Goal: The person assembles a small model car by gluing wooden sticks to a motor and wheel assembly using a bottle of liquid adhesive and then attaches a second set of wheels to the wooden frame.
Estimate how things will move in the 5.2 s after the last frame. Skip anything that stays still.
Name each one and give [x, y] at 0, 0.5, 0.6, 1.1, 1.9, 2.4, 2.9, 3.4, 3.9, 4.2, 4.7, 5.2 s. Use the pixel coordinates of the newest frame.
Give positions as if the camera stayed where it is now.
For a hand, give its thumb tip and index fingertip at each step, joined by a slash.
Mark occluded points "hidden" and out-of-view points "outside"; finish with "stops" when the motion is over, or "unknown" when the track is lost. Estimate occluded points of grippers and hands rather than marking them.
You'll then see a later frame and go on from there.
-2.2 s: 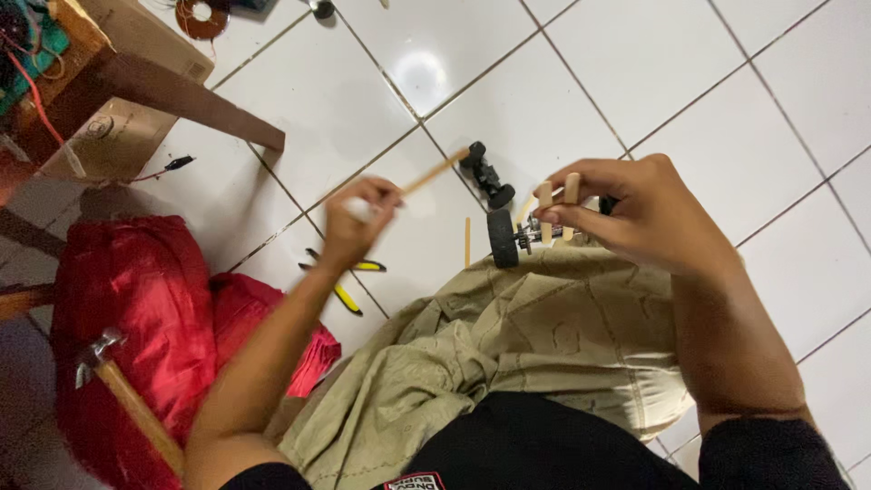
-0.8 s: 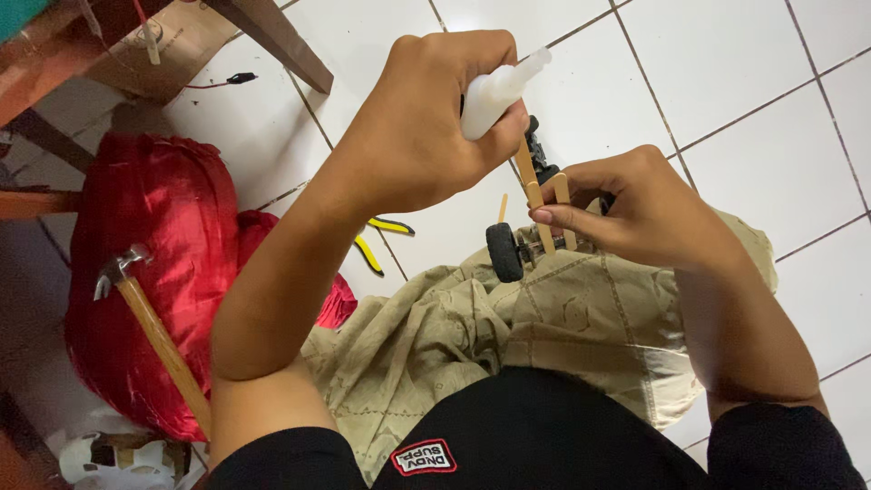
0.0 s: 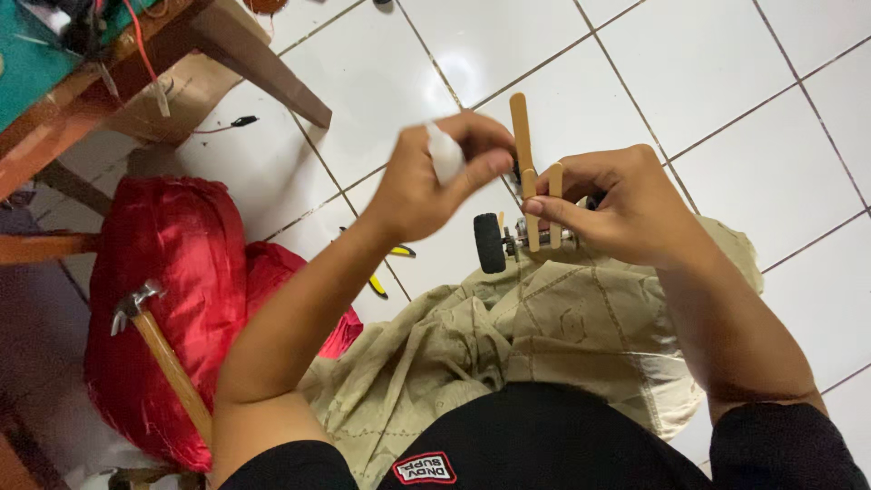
white glue bottle: [444, 152] [470, 179] [472, 179] [472, 166] [485, 168] [467, 157] [475, 175] [471, 185] [424, 194] [430, 271] [429, 178] [445, 239]
motor and wheel axle assembly: [540, 237] [545, 238] [547, 239] [546, 248] [554, 265] [543, 252] [543, 245] [538, 245] [547, 225] [539, 245] [533, 266] [532, 260]
wooden popsicle stick: [523, 142] [527, 143] [529, 145] [531, 149] [549, 156] [541, 171] [529, 192] [530, 209] [556, 194] [545, 184] [524, 158] [522, 156]
left hand: [505, 156]/[504, 149] [526, 185]/[527, 183] [529, 187]/[528, 183] [530, 191]/[525, 188] [541, 214]/[546, 205] [527, 205]/[535, 194] [527, 221]/[538, 211] [523, 239]/[543, 217] [451, 232]/[444, 184] [460, 303]/[452, 270] [479, 204]/[454, 192] [430, 259]/[438, 236]
right hand: [530, 212]/[533, 201] [537, 208]/[532, 195] [538, 211]/[534, 200] [538, 222]/[528, 199] [550, 238]/[535, 221] [544, 234]/[539, 220] [540, 235]/[536, 224] [541, 242]/[539, 219] [551, 226]/[546, 214] [543, 233]/[535, 222] [529, 237]/[523, 226] [526, 231]/[523, 221]

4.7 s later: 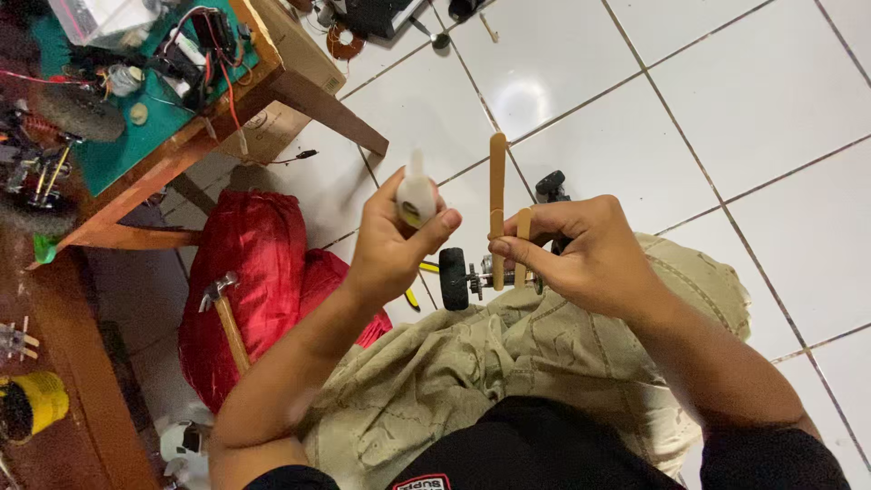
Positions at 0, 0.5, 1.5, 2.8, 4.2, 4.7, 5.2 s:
white glue bottle: [415, 195] [421, 243] [422, 225] [385, 205] [413, 214] [455, 211] [464, 219]
motor and wheel axle assembly: [505, 275] [504, 269] [489, 260] [505, 254] [525, 244] [515, 251] [515, 255]
wooden popsicle stick: [497, 180] [496, 178] [489, 172] [506, 180] [534, 166] [519, 182] [519, 187]
left hand: [457, 218]/[437, 208] [406, 260]/[416, 241] [407, 245]/[405, 229] [385, 224]/[398, 212] [440, 224]/[433, 229] [498, 224]/[481, 217] [509, 224]/[494, 222]
right hand: [501, 249]/[498, 239] [499, 243]/[498, 235] [488, 236]/[489, 229] [504, 236]/[504, 227] [524, 224]/[519, 212] [516, 232]/[516, 226] [517, 232]/[514, 224]

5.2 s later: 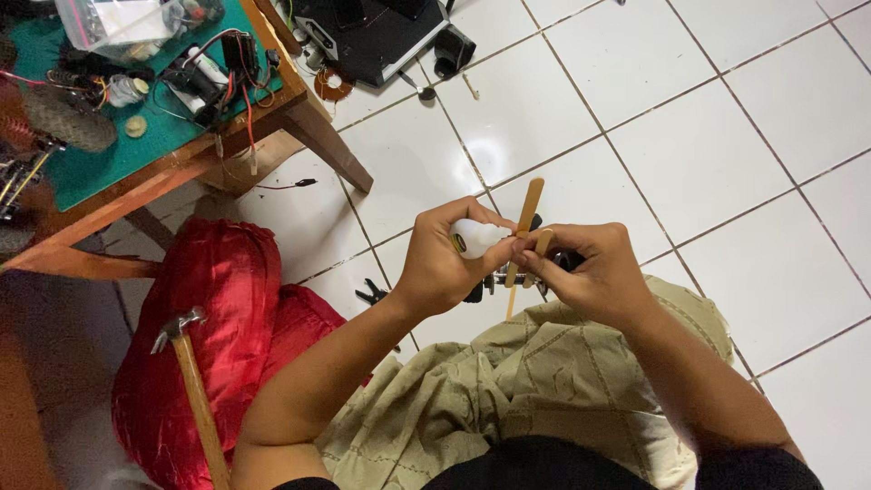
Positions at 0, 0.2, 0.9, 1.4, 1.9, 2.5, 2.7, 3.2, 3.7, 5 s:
white glue bottle: [475, 238] [476, 239] [446, 257] [442, 263] [462, 269] [554, 298] [568, 310] [571, 308] [489, 290] [487, 307]
motor and wheel axle assembly: [517, 278] [517, 276] [526, 277] [533, 289] [533, 288] [605, 324] [603, 337] [599, 330] [567, 327] [561, 323]
wooden popsicle stick: [528, 211] [531, 211] [498, 243] [492, 250] [515, 256] [617, 294] [632, 311] [662, 337] [696, 348] [697, 373]
left hand: [521, 247]/[505, 244] [520, 244]/[503, 242] [505, 262]/[466, 261] [501, 272]/[470, 268] [515, 275]/[479, 275] [584, 305]/[564, 294] [594, 326]/[573, 310] [594, 326]/[573, 307] [528, 343]/[497, 304] [531, 349]/[496, 305]
right hand: [521, 256]/[517, 247] [522, 256]/[517, 246] [516, 280]/[522, 268] [522, 288]/[522, 276] [521, 296]/[507, 286] [601, 326]/[604, 291] [607, 327]/[616, 302] [621, 330]/[631, 313] [655, 340]/[667, 337] [621, 354]/[647, 349]

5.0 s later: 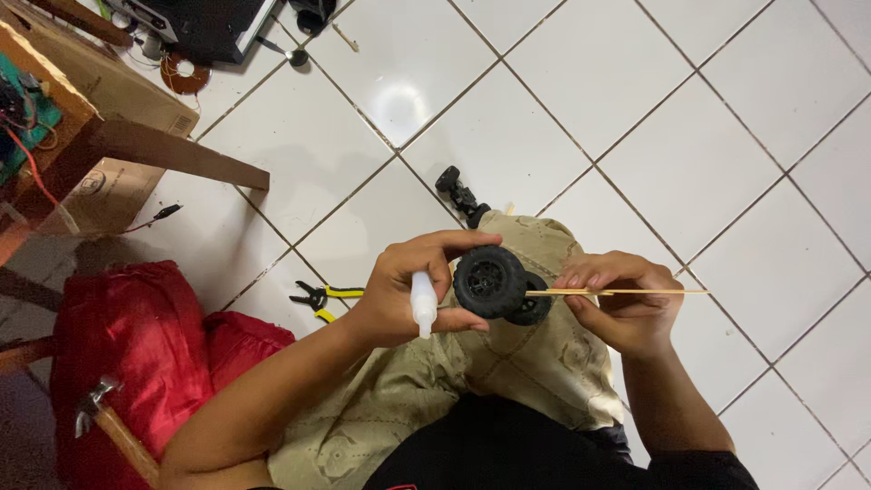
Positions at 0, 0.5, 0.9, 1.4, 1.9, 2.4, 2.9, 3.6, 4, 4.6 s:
white glue bottle: [423, 301] [327, 372] [461, 376] [370, 341] [391, 326] [382, 316] [371, 288] [348, 328] [408, 359] [417, 363]
motor and wheel axle assembly: [502, 287] [469, 292] [451, 313] [456, 305] [456, 302] [456, 317] [447, 303] [454, 272] stops
wooden popsicle stick: [642, 291] [619, 305] [594, 309] [584, 311] [575, 334] [519, 362] [541, 400] [486, 404] [493, 415] [493, 416]
left hand: [479, 326]/[431, 295] [387, 395]/[339, 358] [440, 388]/[449, 366] [425, 324]/[394, 328] [441, 313]/[408, 315] [433, 323]/[406, 313] [417, 303]/[388, 292] [366, 350]/[355, 327] [377, 377]/[388, 350] [388, 381]/[395, 356]
right hand: [571, 293]/[591, 284] [545, 305]/[573, 296] [528, 313]/[558, 302] [523, 310]/[551, 302] [518, 337]/[533, 313] [505, 309]/[458, 249] [448, 312]/[426, 254] [459, 274]/[450, 258] [454, 278]/[450, 264] [453, 282]/[445, 256]

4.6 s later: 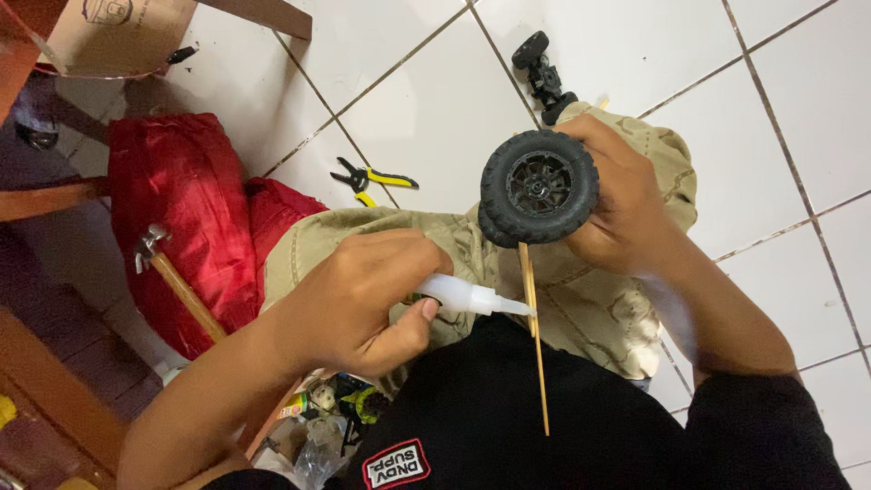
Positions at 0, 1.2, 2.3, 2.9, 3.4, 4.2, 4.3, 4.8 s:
white glue bottle: [463, 295] [462, 291] [459, 270] [462, 287] [470, 318] [465, 316] [463, 316] [427, 249]
left hand: [424, 308]/[437, 282] [424, 308]/[430, 282] [426, 289]/[431, 259] [418, 301]/[431, 276] [429, 330]/[435, 310] [426, 332]/[435, 308] [425, 330]/[432, 309] [393, 268]/[406, 239]

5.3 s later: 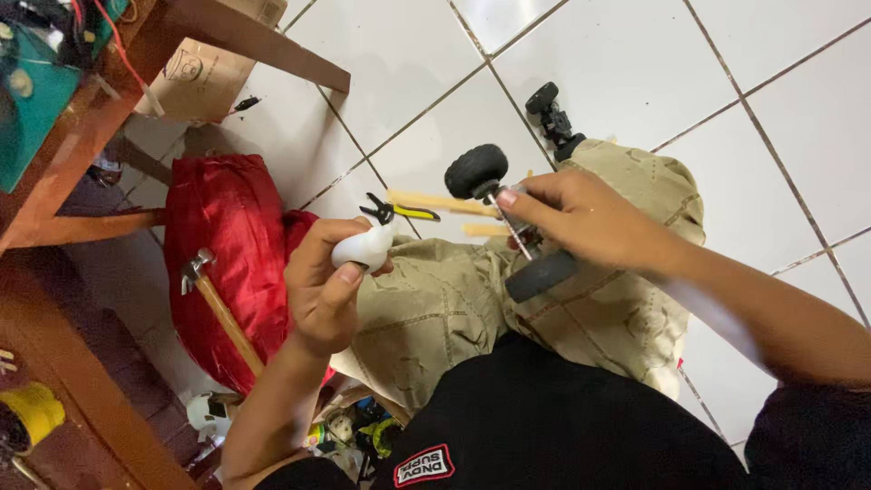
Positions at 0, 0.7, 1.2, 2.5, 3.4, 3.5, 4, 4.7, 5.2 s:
white glue bottle: [363, 249] [299, 205] [436, 160] [450, 152] stops
motor and wheel axle assembly: [517, 229] [590, 119] [644, 106] [662, 94] [681, 106] stops
wooden popsicle stick: [435, 203] [476, 148] [567, 133] [599, 125] [610, 145] stops
wooden popsicle stick: [587, 137] [587, 137] [587, 137] [587, 137] [600, 134] [615, 121] [633, 117] [634, 111] [639, 114]
left hand: [354, 269]/[368, 242] [307, 235]/[309, 209] [451, 162]/[442, 146] [503, 227]/[489, 222] [571, 202]/[568, 193] [579, 195]/[578, 184] [596, 174]/[597, 178] stops
right hand: [502, 199]/[507, 230] [576, 112]/[604, 107] [629, 105]/[655, 102] [649, 92]/[668, 90] [670, 109]/[685, 93] [670, 109]/[686, 93] [684, 98]/[694, 91] [735, 163]/[715, 168] [642, 147]/[634, 144]

